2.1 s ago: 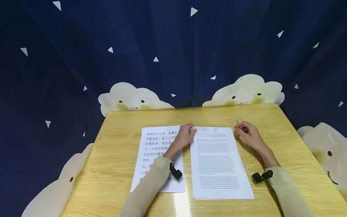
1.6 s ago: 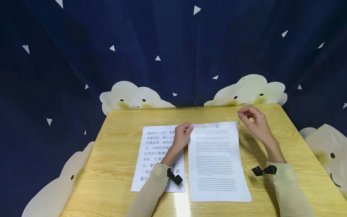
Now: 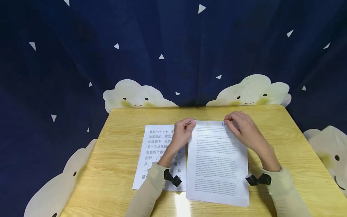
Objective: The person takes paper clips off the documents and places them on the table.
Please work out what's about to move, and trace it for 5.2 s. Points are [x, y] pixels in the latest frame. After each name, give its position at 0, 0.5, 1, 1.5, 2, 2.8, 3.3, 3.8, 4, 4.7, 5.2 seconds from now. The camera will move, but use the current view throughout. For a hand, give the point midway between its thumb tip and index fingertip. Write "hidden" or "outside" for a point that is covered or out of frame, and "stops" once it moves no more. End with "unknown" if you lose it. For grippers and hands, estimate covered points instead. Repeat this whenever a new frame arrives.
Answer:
blue paper clip: [223, 124] [223, 124] [223, 124] [223, 124] [223, 124] [223, 123] [224, 122] [234, 118] [236, 116] [247, 118] [248, 122]
right hand: [226, 122] [226, 122] [227, 122] [227, 122] [227, 122] [226, 122] [228, 120] [237, 116] [240, 115] [251, 115] [252, 119]

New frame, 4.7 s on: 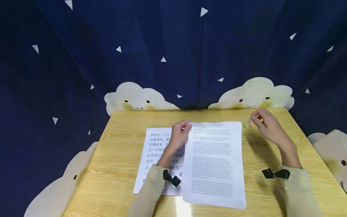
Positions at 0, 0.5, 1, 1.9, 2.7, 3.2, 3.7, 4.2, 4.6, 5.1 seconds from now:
stack of white pages with small print: [214, 162] [214, 162] [214, 164] [215, 165] [215, 165] [216, 166] [217, 168] [219, 170] [221, 171] [223, 172]
blue paper clip: [249, 121] [250, 125] [248, 130] [247, 133] [248, 133] [247, 133] hidden hidden hidden hidden
yellow paper clip: [203, 125] [203, 125] [203, 125] [203, 125] [203, 125] [203, 125] [203, 125] [203, 125] [203, 125] [210, 128]
left hand: [194, 124] [194, 124] [194, 126] [195, 127] [196, 127] [196, 127] [198, 128] [201, 130] [203, 131] [205, 132]
right hand: [253, 118] [254, 122] [251, 128] [249, 131] [250, 129] [248, 124] [240, 121] [230, 125] [223, 128] [219, 131]

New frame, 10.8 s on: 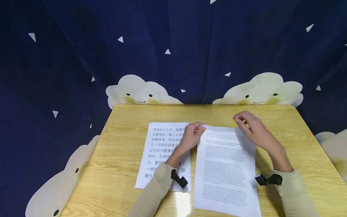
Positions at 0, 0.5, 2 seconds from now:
stack of white pages with small print: [226, 169] [224, 165] [221, 161]
yellow paper clip: [234, 121] [249, 117] [257, 127]
left hand: [208, 128] [204, 125] [200, 125]
right hand: [236, 120] [252, 116] [259, 126]

